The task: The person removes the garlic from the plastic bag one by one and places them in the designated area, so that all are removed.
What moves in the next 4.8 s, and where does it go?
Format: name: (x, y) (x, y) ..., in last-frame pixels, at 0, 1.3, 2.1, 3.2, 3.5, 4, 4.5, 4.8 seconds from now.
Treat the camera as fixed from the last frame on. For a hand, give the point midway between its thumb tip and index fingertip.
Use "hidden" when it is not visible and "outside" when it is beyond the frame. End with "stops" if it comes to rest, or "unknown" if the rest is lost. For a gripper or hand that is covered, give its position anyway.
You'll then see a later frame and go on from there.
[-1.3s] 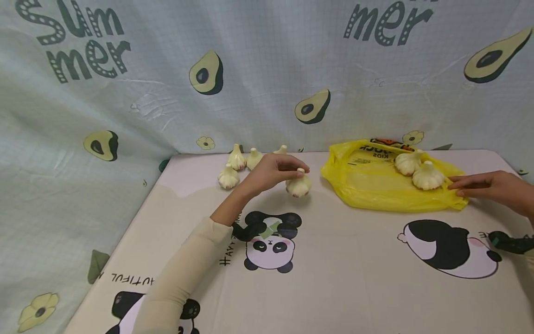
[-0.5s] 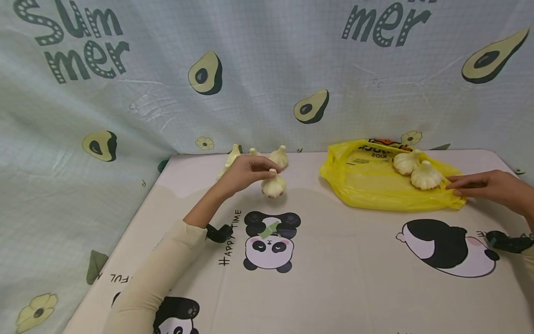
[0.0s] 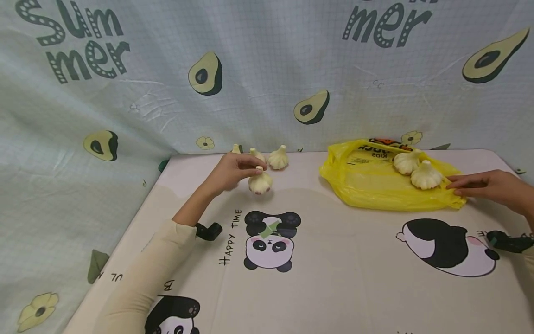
left hand: (261, 170) (251, 169) (251, 169) (250, 168) (249, 163) (272, 155) (314, 153) (339, 157)

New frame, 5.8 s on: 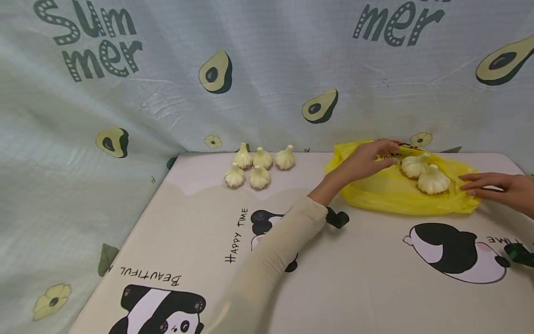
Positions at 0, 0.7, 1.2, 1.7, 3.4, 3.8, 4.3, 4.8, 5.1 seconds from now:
white garlic bulb: (415, 166) (415, 166) (415, 166) (412, 170) (345, 171) (332, 171) (317, 172) (308, 173) (304, 174)
left hand: (394, 155) (412, 151) (417, 151) (422, 162) (352, 158) (338, 158) (321, 161) (310, 162) (305, 162)

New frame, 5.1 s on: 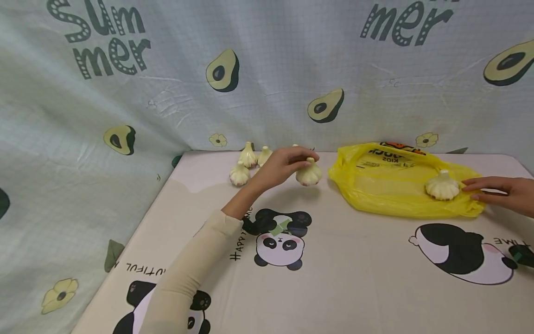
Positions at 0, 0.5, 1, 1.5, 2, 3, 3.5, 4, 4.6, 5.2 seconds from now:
white garlic bulb: (309, 173) (301, 173) (291, 171) (287, 172) stops
left hand: (311, 162) (303, 163) (293, 160) (289, 161) (292, 162) (291, 167) (291, 168) (291, 168) (289, 167) (300, 163)

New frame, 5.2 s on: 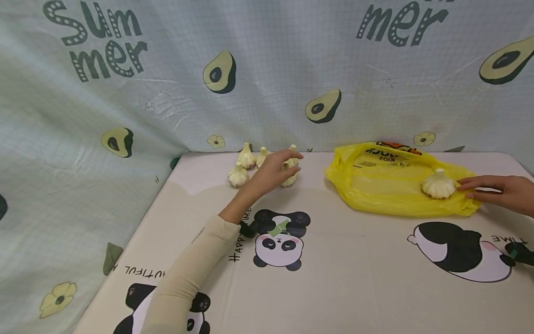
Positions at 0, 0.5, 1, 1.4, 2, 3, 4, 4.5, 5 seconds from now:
white garlic bulb: (439, 186) (439, 186) (439, 186) (439, 186) (439, 186) (439, 186) (419, 173) (403, 171) (383, 166)
left hand: (298, 163) (327, 162) (356, 166) (376, 164) (406, 162) (432, 170) (418, 157) (412, 157) (390, 152)

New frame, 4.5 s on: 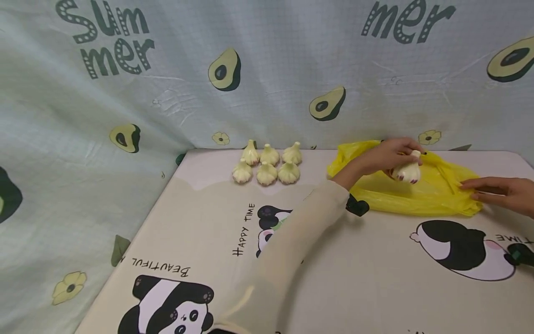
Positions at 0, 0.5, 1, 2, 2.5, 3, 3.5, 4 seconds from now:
white garlic bulb: (408, 170) (387, 164) (369, 167) (344, 175) (334, 177) (324, 181) (310, 181) hidden
left hand: (417, 156) (395, 151) (376, 153) (348, 162) (338, 164) (328, 168) (313, 168) unknown

